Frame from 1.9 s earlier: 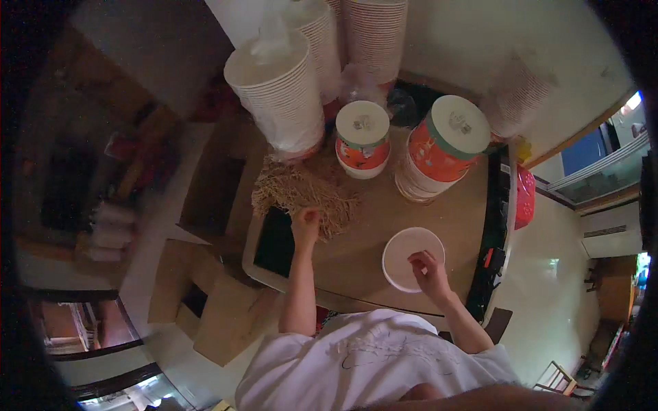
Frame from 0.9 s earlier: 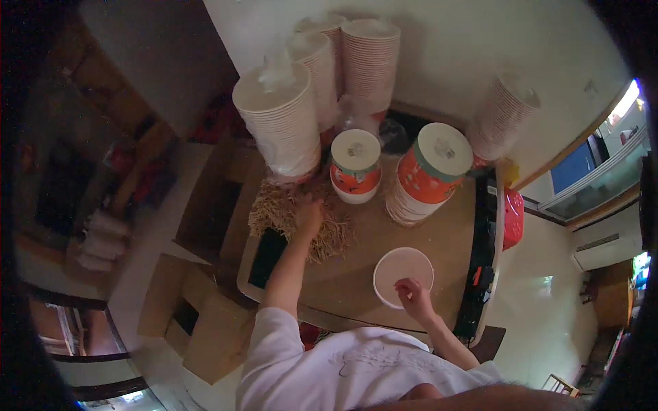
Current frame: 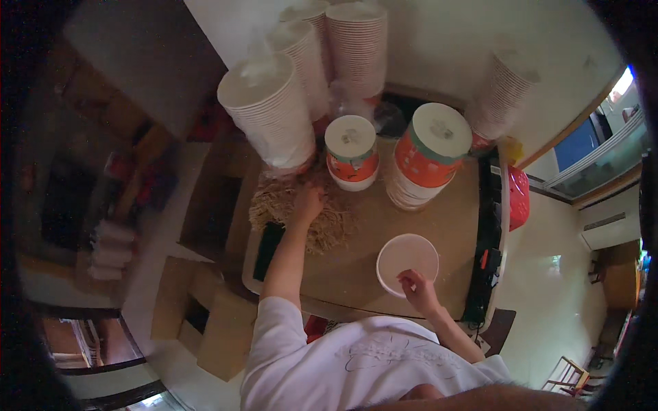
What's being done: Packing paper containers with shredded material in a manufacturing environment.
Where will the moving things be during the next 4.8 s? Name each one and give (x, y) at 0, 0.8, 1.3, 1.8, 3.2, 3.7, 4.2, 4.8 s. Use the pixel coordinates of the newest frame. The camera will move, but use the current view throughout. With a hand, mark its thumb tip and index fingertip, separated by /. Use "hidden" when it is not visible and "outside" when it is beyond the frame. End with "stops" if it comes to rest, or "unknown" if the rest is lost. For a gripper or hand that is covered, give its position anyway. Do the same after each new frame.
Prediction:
brown paper twine strand: hidden (361, 283) (376, 290) (388, 298) (388, 288) (391, 285) (370, 276) (371, 270)
left hand: (317, 195)/(316, 193) (374, 285)/(373, 283) (385, 294)/(382, 293) (394, 302)/(391, 299) (390, 282)/(388, 284) (391, 282)/(388, 283) (366, 263)/(365, 259) (367, 264)/(369, 256)
right hand: (405, 283)/(401, 279) (388, 286)/(380, 286) (395, 289)/(387, 297) (404, 284)/(397, 287) (397, 288)/(396, 285) (401, 284)/(400, 284) (389, 266)/(389, 264) (381, 262)/(384, 260)

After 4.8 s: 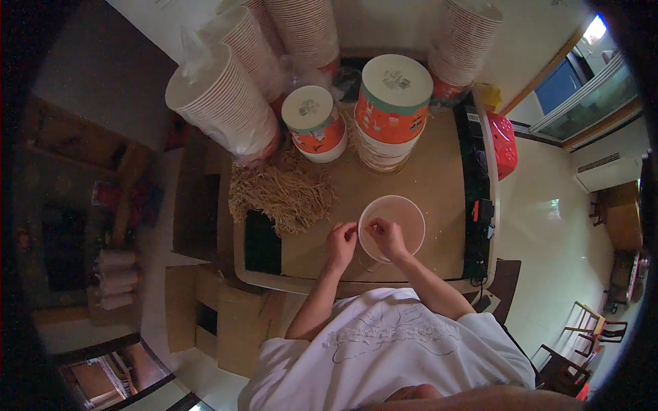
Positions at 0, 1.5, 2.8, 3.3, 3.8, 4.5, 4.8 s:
paper bucket with white interior: (392, 229) (399, 226) (404, 261) stops
brown paper twine strand: (359, 238) (362, 220) (382, 229) (392, 232) (393, 231) (379, 237) (390, 232)
left hand: (354, 233)/(354, 225) (352, 228)/(355, 229) (379, 236)/(381, 228) (388, 236)/(388, 230) (390, 227)/(386, 228) (386, 229)/(383, 230) (386, 232)/(393, 228)
right hand: (368, 229)/(370, 226) (355, 231)/(354, 220) (387, 225)/(387, 226) (395, 225)/(394, 228) (398, 226)/(397, 230) (399, 228)/(398, 228) (400, 228)/(402, 228)

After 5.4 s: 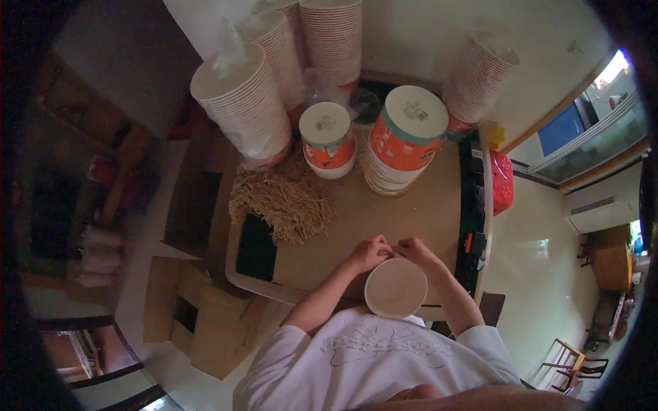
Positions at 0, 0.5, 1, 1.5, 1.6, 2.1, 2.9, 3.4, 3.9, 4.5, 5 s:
left hand: (390, 257)/(391, 254) (390, 254)/(390, 253) (385, 247)/(390, 248) (382, 246)/(386, 247) (382, 246)/(387, 248) (382, 249)/(387, 248) (378, 252)/(381, 250) (380, 253)/(383, 249) (379, 251)/(381, 250) stops

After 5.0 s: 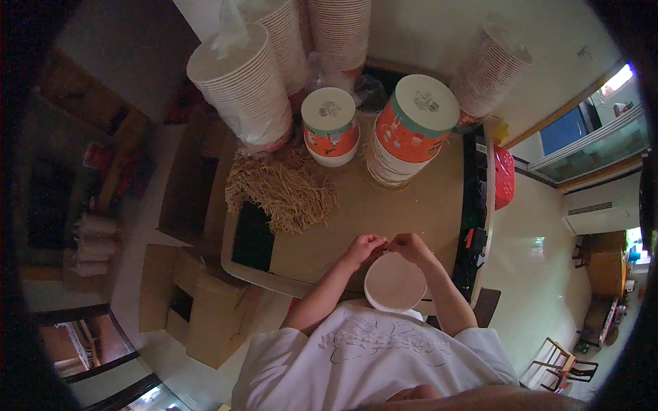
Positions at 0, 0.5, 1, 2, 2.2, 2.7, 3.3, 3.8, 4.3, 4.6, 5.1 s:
left hand: (383, 240)/(387, 242) (383, 242)/(386, 244) (385, 242)/(387, 244) (390, 234)/(388, 234) (394, 232)/(394, 232) (392, 238)/(392, 237) (388, 239)/(386, 237) (391, 247)/(393, 239) stops
right hand: (390, 246)/(392, 250) (391, 251)/(392, 253) (394, 249)/(394, 249) (395, 243)/(393, 246) (397, 237)/(395, 241) (399, 243)/(398, 245) (397, 249)/(397, 254) (403, 250)/(400, 246) (399, 252)/(396, 247) (401, 241)/(401, 239) (400, 236)/(401, 234)

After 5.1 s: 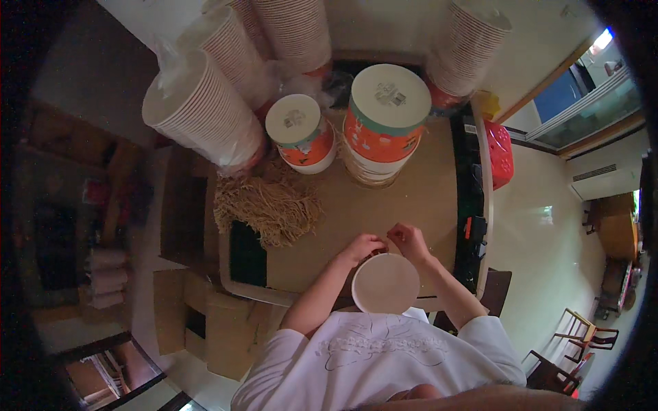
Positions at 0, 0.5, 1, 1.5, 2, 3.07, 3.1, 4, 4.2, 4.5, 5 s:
paper bucket with white interior: (386, 284) (385, 284) (387, 286) (387, 288) (388, 287) (388, 285) (389, 286) (361, 247) (361, 251) (368, 260) (359, 274)
brown paper twine strand: (388, 245) (389, 244) (389, 247) (390, 250) (394, 250) (393, 245) (394, 246) (442, 259) (448, 257) (445, 250) (430, 257)
left hand: (385, 244)/(387, 247) (387, 249)/(388, 251) (381, 250)/(383, 248) (383, 262)/(384, 253) (386, 256)/(387, 253) (390, 256)/(391, 247) (391, 258)/(394, 248) (330, 253)/(324, 241) (334, 267)/(329, 260) (346, 299)/(338, 285) (380, 243)/(387, 232)
right hand: (392, 237)/(391, 235) (393, 236)/(393, 235) (392, 237)/(392, 238) (392, 244)/(392, 243) (391, 245)/(392, 243) (396, 234)/(397, 234) (397, 232)/(398, 231) (450, 263)/(450, 261) (459, 254)/(460, 255) (464, 231)/(463, 235) (431, 237)/(428, 227)

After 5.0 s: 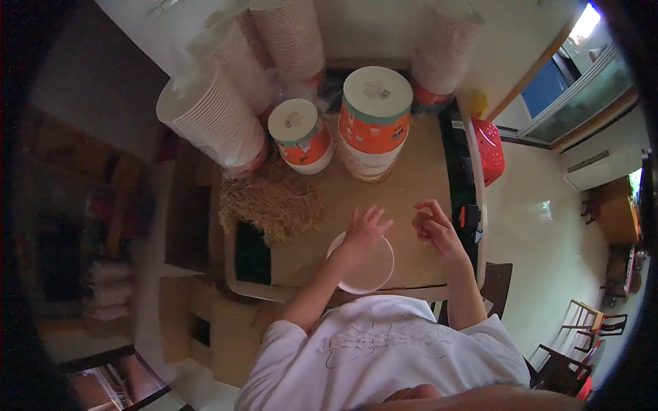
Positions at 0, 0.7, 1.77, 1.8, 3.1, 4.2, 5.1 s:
paper bucket with white interior: (361, 262) (390, 260) (403, 260) (402, 260) (395, 264) (399, 262) (396, 269)
brown paper twine strand: (426, 236) (454, 233) (468, 250) (470, 247) (377, 245) (379, 235) (393, 242)
left hand: (378, 231)/(385, 221) (376, 250)/(373, 232) (388, 240)/(388, 234) (384, 239)/(385, 234) (371, 240)/(377, 235) (374, 227)/(376, 224) (394, 255)/(396, 253)
right hand: (425, 217)/(422, 208) (461, 222)/(464, 211) (501, 228)/(502, 221) (505, 229)/(504, 224) (381, 244)/(378, 246) (393, 242)/(390, 242) (387, 232)/(387, 233)

